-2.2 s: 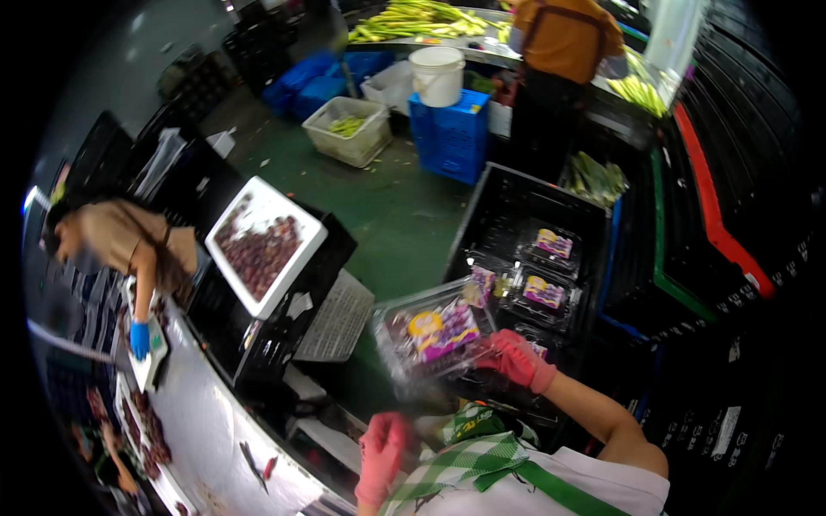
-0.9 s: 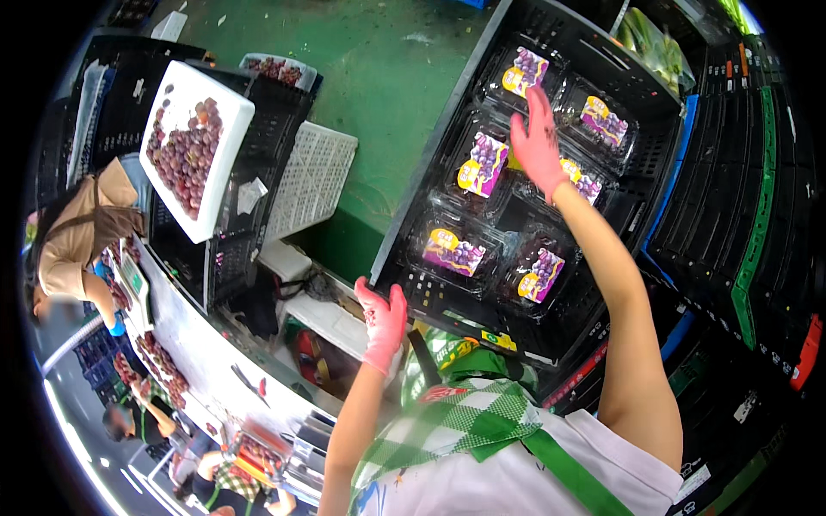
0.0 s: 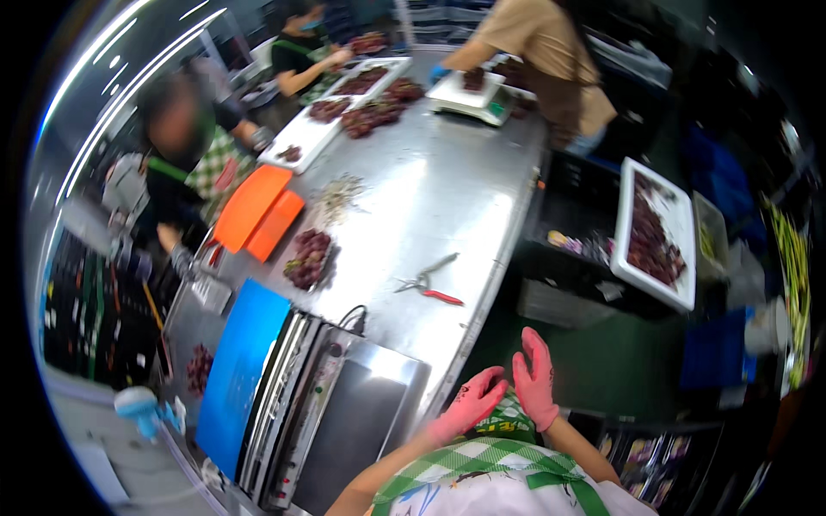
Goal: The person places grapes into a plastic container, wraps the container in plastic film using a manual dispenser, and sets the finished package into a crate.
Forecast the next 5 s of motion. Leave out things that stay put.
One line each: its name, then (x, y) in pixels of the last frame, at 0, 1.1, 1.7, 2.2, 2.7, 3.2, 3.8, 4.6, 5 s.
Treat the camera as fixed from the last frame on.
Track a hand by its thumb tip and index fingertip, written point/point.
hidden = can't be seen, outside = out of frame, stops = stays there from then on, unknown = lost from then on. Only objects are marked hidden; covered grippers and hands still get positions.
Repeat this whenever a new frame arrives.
clear tray of red grapes: (307, 259) (307, 260) (320, 260) (269, 256) (242, 369) (238, 377) stops
sheet of clear plastic film: hidden hidden hidden hidden hidden hidden (287, 396) (180, 383) (248, 369)
left hand: (504, 384)/(502, 371) (298, 273)/(282, 306) (303, 268)/(289, 300) (250, 262)/(251, 284) (220, 375)/(231, 386) (236, 430)/(229, 437) (267, 442)/(272, 451) (171, 434)/(149, 423) (228, 408)/(219, 393)
right hand: (517, 357)/(526, 332) (307, 236)/(317, 237) (321, 241)/(327, 240) (273, 226)/(286, 228) (236, 339)/(252, 334) (278, 320)/(287, 311) (306, 332)/(316, 326) (217, 308)/(184, 293) (254, 318)/(241, 319)

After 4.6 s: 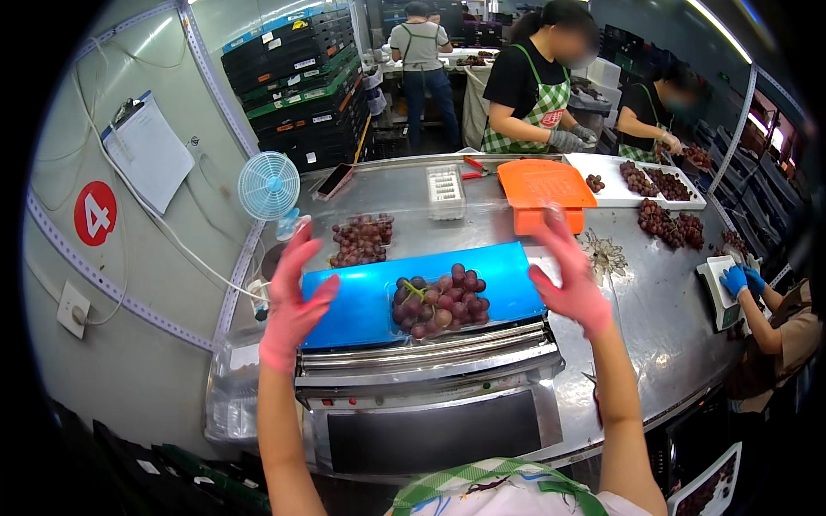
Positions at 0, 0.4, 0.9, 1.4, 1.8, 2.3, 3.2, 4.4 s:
clear tray of red grapes: (440, 303) (440, 303) (443, 305) (446, 320) (460, 422) (475, 433) (347, 513) (311, 505)
clear clamshell box with purple label: hidden hidden hidden hidden hidden hidden (246, 409) (201, 349)
sheet of clear plastic film: (429, 268) (440, 300) (444, 307) (445, 321) (459, 416) (473, 421) (356, 501) (314, 498)
left hand: (333, 276)/(324, 241) (378, 296)/(386, 278) (385, 299)/(399, 302) (385, 302)/(398, 311) (395, 408)/(402, 403) (408, 417)/(444, 404) outside/(330, 511) (272, 495)/(271, 468)
right hand: (542, 267)/(542, 225) (495, 275)/(483, 262) (496, 281)/(486, 293) (491, 285)/(479, 308) (515, 380)/(501, 391) (532, 381)/(489, 384) (264, 431)/(268, 425) (252, 363)/(254, 357)

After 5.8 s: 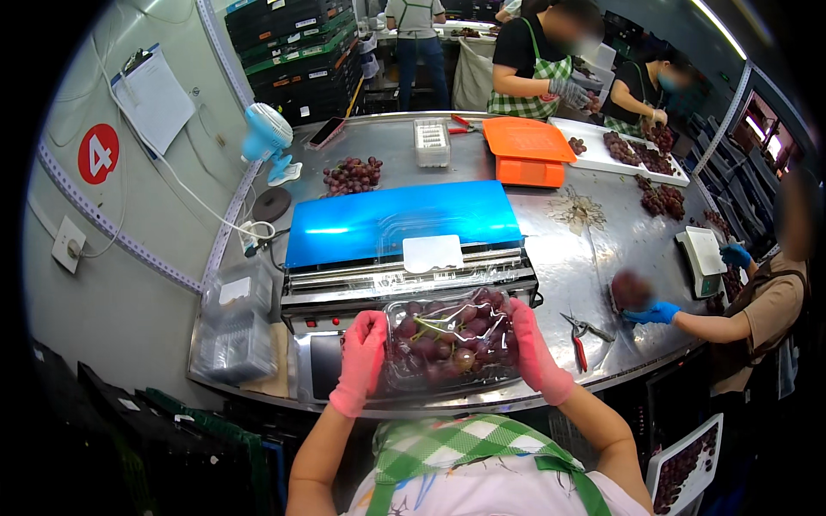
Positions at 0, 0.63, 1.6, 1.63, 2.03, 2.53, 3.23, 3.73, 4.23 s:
clear tray of red grapes: (450, 338) (444, 345) (449, 349) (446, 349) (448, 350) (448, 350) (437, 343) (497, 386) outside
clear clamshell box with purple label: (447, 329) (447, 329) (447, 329) (447, 329) (441, 332) (445, 341) (462, 342) (545, 425) outside
left hand: (382, 321)/(387, 324) (388, 338)/(385, 336) (398, 365)/(378, 337) (400, 370)/(373, 341) (396, 377)/(382, 361) (385, 395)/(401, 411) (398, 398)/(397, 402) (427, 406)/(423, 406) outside
right hand: (519, 306)/(495, 306) (481, 317)/(478, 331) (463, 358)/(488, 314) (465, 357)/(490, 315) (458, 242)/(474, 208) (501, 338)/(510, 301) (503, 374)/(499, 368) (534, 458)/(543, 448) outside

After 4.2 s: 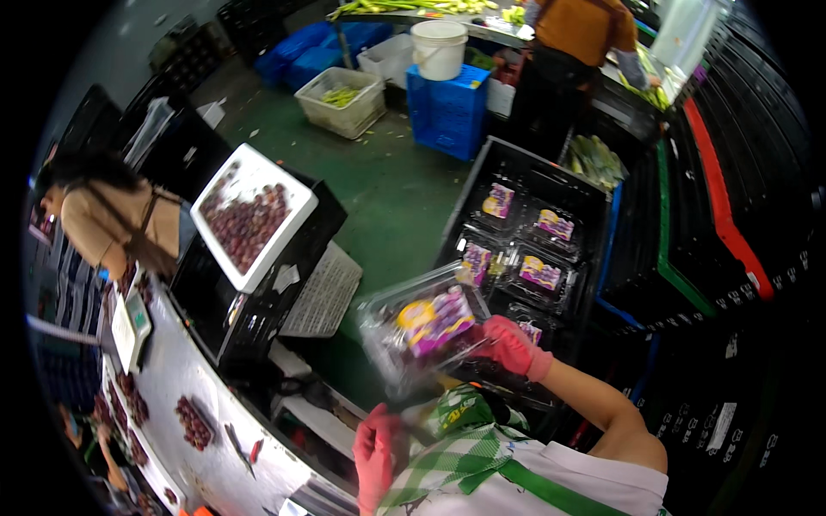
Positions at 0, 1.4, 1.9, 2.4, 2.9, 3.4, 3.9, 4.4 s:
clear clamshell box with purple label: (427, 325) (507, 333) hidden hidden hidden hidden hidden hidden
clear tray of red grapes: (195, 423) (195, 423) (195, 423) (207, 426) (213, 426) (211, 473) outside outside
left hand: (385, 426)/(390, 420) (342, 498)/(341, 488) (291, 486)/(292, 479) (226, 448)/(237, 452) (206, 448)/(221, 449) (209, 498)/(219, 500) outside outside
right hand: (490, 333)/(484, 330) (314, 425)/(305, 417) (237, 434)/(233, 427) (178, 409)/(179, 394) (192, 414)/(202, 406) (186, 457)/(193, 444) outside outside

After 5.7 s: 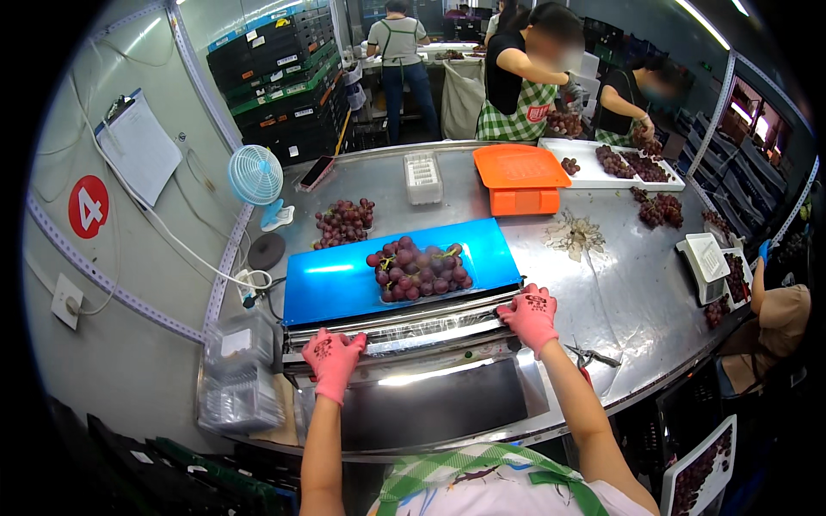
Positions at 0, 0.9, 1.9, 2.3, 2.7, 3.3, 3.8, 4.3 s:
clear tray of red grapes: (421, 271) (421, 271) (423, 272) (421, 297) (441, 389) (440, 408) (354, 471) (344, 511)
sheet of clear plastic film: (431, 329) (406, 223) (422, 273) (421, 301) (440, 383) (442, 398) (370, 457) (355, 499)
left hand: (362, 335)/(347, 346) (317, 232)/(311, 189) (359, 269)/(377, 272) (360, 286)/(379, 296) (376, 383)/(386, 378) (387, 407)/(409, 387) (340, 475)/(344, 459) (323, 514)/(322, 497)
right hand: (501, 310)/(516, 312) (506, 217)/(496, 183) (473, 243)/(466, 268) (467, 254)/(470, 281) (497, 353)/(486, 355) (489, 352)/(445, 358) (344, 401)/(343, 434) (254, 420)/(261, 416)

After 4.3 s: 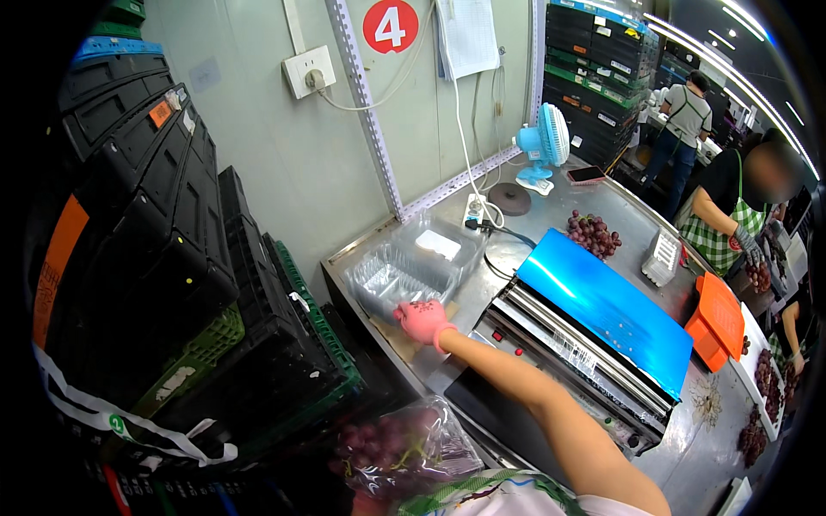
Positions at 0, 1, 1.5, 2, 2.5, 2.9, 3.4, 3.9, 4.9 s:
clear tray of red grapes: (403, 449) (436, 403) (601, 439) (592, 439) (593, 441) (588, 441) (591, 439) (591, 439) (615, 491)
clear clamshell box with purple label: (403, 277) (594, 415) (666, 432) (666, 432) (666, 432) (666, 432) (666, 432) (648, 447) outside
sheet of clear plastic film: (410, 444) (446, 402) (592, 431) (583, 430) (580, 431) (573, 431) (572, 428) hidden hidden
left hand: (371, 432)/(387, 419) (441, 409)/(440, 383) (567, 365)/(611, 396) (564, 388)/(557, 392) (543, 389)/(544, 392) (554, 390)/(540, 391) (544, 379)/(526, 380) (513, 430)/(512, 444) (565, 495)/(560, 487)
right hand: (397, 313)/(403, 315) (562, 471)/(565, 464) (660, 463)/(637, 434) (615, 463)/(620, 440) (633, 445)/(613, 455) (609, 437)/(606, 472) (638, 408)/(646, 406) (627, 443)/(639, 418) outside/(565, 511)

